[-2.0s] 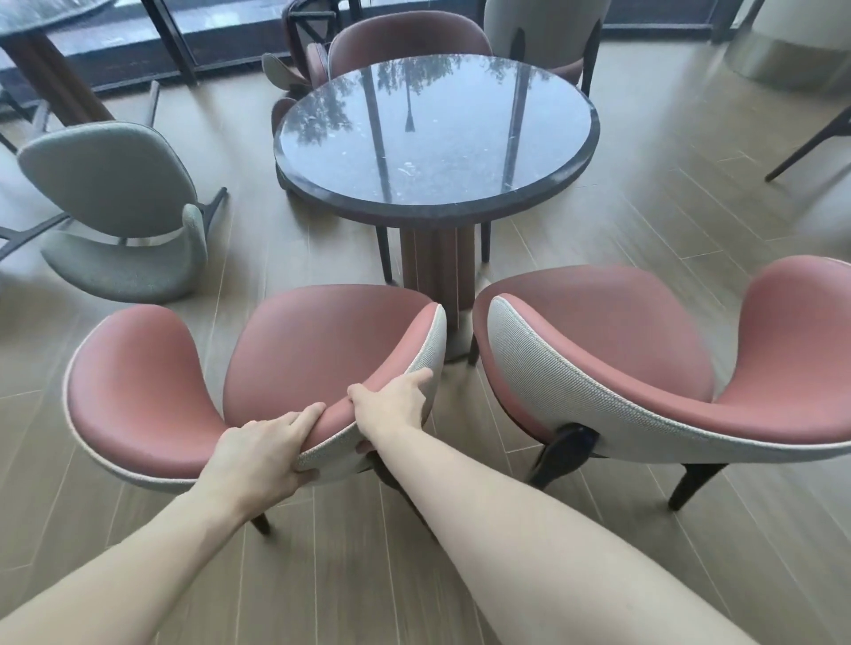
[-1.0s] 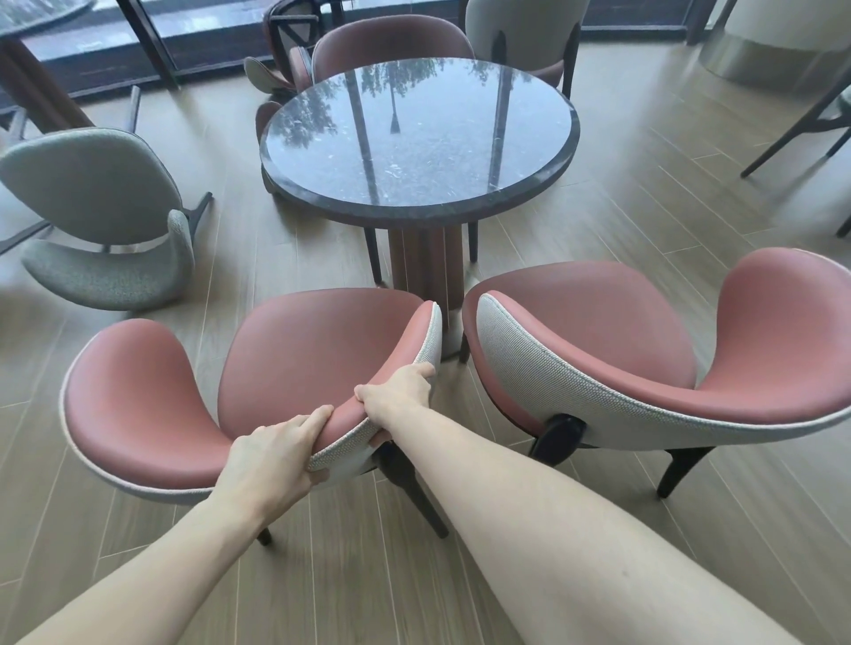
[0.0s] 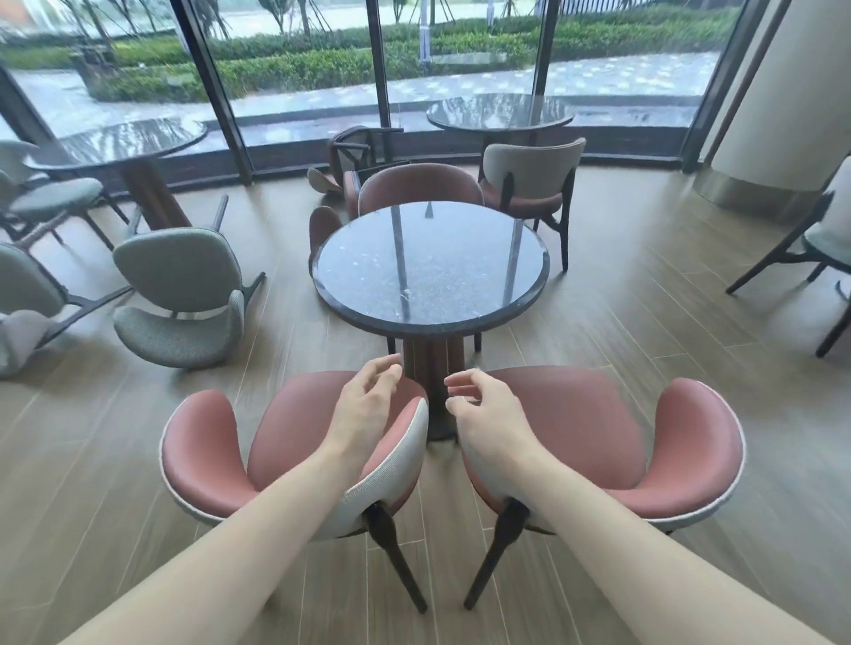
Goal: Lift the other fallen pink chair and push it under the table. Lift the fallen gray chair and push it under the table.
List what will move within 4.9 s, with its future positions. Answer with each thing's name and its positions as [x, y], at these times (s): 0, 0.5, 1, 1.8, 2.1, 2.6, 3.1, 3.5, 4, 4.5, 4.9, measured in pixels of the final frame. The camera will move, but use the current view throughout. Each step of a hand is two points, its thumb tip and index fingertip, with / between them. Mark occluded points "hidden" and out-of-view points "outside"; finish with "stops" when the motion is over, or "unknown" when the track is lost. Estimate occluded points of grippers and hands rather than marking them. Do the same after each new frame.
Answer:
left hand: [394, 367]/[406, 358] [285, 280]/[312, 264] outside outside outside outside outside outside [19, 155]/[39, 163] [96, 225]/[111, 227] [139, 297]/[152, 301]
right hand: [454, 399]/[441, 383] [428, 323]/[440, 274] [235, 318]/[242, 269] outside outside outside outside [14, 166]/[12, 158] [84, 172]/[83, 167] [132, 228]/[134, 228] [165, 298]/[168, 302]

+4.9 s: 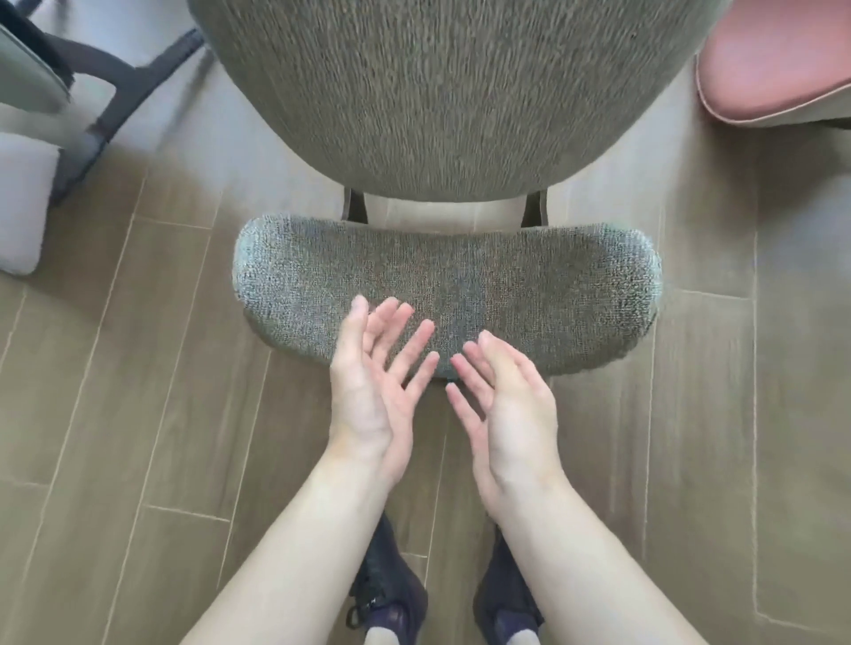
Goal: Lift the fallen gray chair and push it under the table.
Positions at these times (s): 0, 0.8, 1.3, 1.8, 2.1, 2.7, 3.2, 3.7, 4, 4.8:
gray fabric chair: [448, 193] [448, 193] [448, 193] [445, 232] [445, 230] [447, 163] outside hidden hidden outside
left hand: [363, 309]/[403, 309] [379, 337]/[375, 348] [380, 341]/[371, 344] [379, 341]/[369, 345] [378, 340]/[369, 346] [354, 298]/[347, 328] [246, 207]/[256, 317] outside/[86, 102] unknown
right hand: [479, 342]/[477, 341] [505, 343]/[507, 352] [493, 345]/[505, 356] [492, 343]/[503, 357] [494, 342]/[505, 357] [532, 312]/[547, 345] [693, 220]/[674, 343] outside outside outside

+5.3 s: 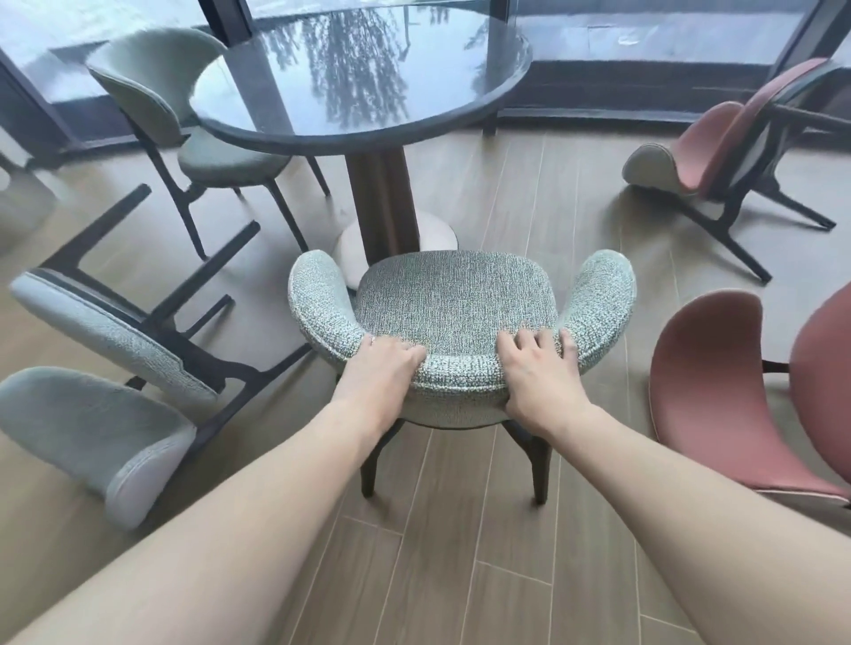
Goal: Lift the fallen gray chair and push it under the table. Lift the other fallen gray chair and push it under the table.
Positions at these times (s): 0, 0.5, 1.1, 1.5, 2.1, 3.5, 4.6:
gray fabric chair: [459, 339] [458, 337] [459, 336] [456, 329] [446, 322] [444, 331] [444, 331]
left hand: [380, 371]/[415, 356] [398, 377]/[426, 349] [390, 378]/[450, 337] [364, 359]/[429, 321] [329, 330]/[358, 310] [309, 258]/[325, 250] unknown
right hand: [522, 384]/[506, 344] [494, 397]/[498, 344] [488, 409]/[485, 353] [454, 385]/[459, 342] [420, 369]/[420, 325] [346, 360]/[351, 273] unknown

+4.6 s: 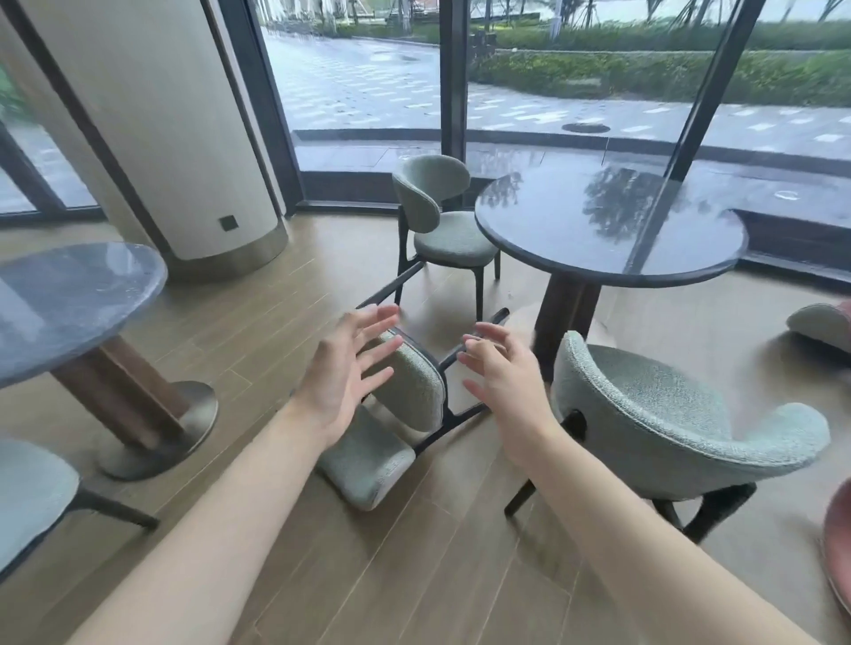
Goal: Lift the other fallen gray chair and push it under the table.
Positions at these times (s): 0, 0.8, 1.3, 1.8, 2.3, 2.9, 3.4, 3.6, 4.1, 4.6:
gray fabric chair: [386, 412] [386, 412] [386, 412] [386, 412] [386, 412] [386, 412] [366, 415] [363, 403] [349, 351] [351, 318]
left hand: [378, 310]/[404, 310] [268, 238]/[286, 241] [285, 211]/[298, 217] [283, 247]/[287, 253] [300, 354]/[302, 359] [316, 432]/[307, 438] [316, 434]/[316, 435] [310, 430]/[306, 429] [291, 379]/[277, 400] [302, 336]/[280, 356]
right hand: [470, 341]/[471, 324] [335, 267]/[335, 259] [340, 243]/[341, 237] [324, 306]/[331, 302] [332, 396]/[340, 397] [344, 476]/[356, 499] [359, 480]/[369, 502] [358, 474]/[367, 498] [339, 428]/[336, 463] [357, 382]/[379, 415]

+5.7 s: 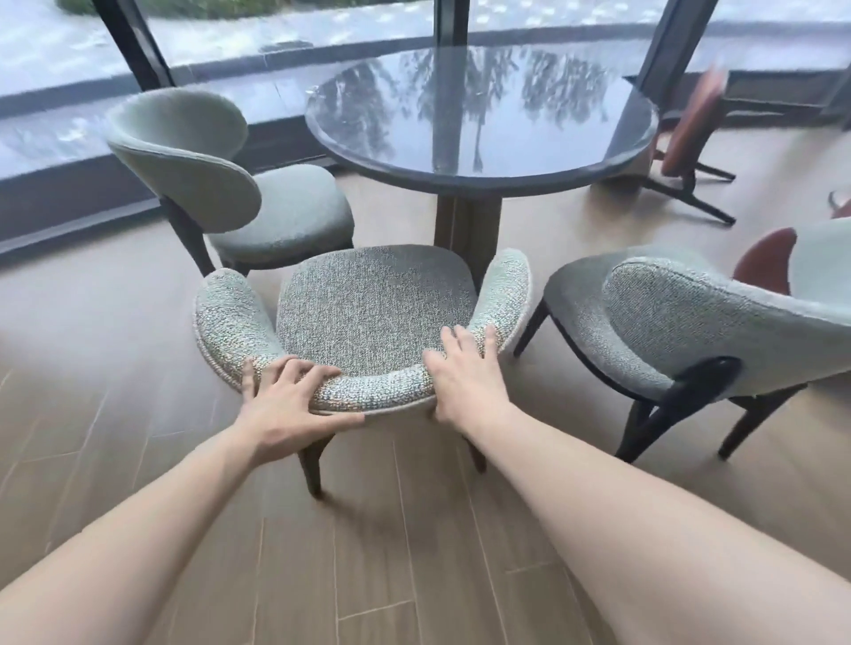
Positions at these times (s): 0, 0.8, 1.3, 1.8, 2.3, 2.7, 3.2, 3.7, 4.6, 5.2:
gray fabric chair: [698, 332] [698, 332] [698, 332] [698, 332] [698, 332] [689, 329] [695, 337] [697, 335] [704, 322] [706, 313]
gray fabric chair: [370, 339] [361, 315] [379, 329] [420, 337] [444, 325] [445, 333] [452, 331] [450, 326] [436, 336] [448, 332]
left hand: [360, 414]/[341, 367] [348, 391]/[363, 328] [366, 421]/[392, 359] [448, 453]/[462, 387] [551, 380]/[517, 341] [636, 328]/[603, 276] [614, 323]/[581, 282] [617, 320]/[581, 273] [608, 324]/[577, 275] [631, 268]/[600, 267]
right hand: [440, 394]/[431, 347] [455, 349]/[434, 308] [492, 346]/[471, 322] [558, 361]/[534, 337] [608, 342]/[567, 310] [795, 341]/[817, 291] [679, 300]/[704, 252] [661, 275]/[689, 264] [663, 272]/[694, 262] [696, 288]/[708, 265]

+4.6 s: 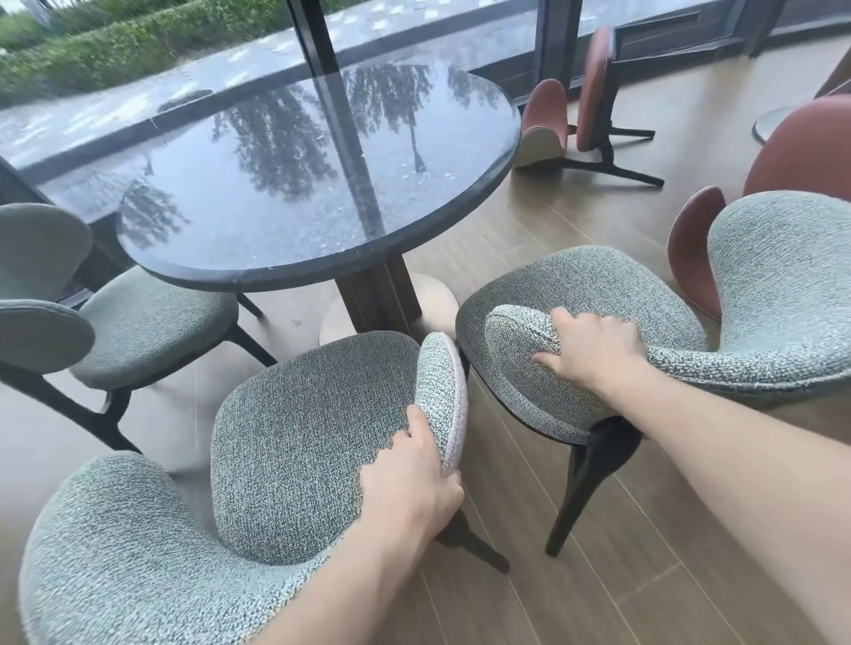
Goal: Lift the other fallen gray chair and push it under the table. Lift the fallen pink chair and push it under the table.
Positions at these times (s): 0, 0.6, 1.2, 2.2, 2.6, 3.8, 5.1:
gray fabric chair: [279, 485] [277, 494] [301, 505] [301, 505] [301, 505] hidden hidden
left hand: [452, 464]/[408, 394] [441, 409]/[420, 393] unknown
right hand: [529, 349]/[564, 326] [559, 383]/[573, 338] unknown

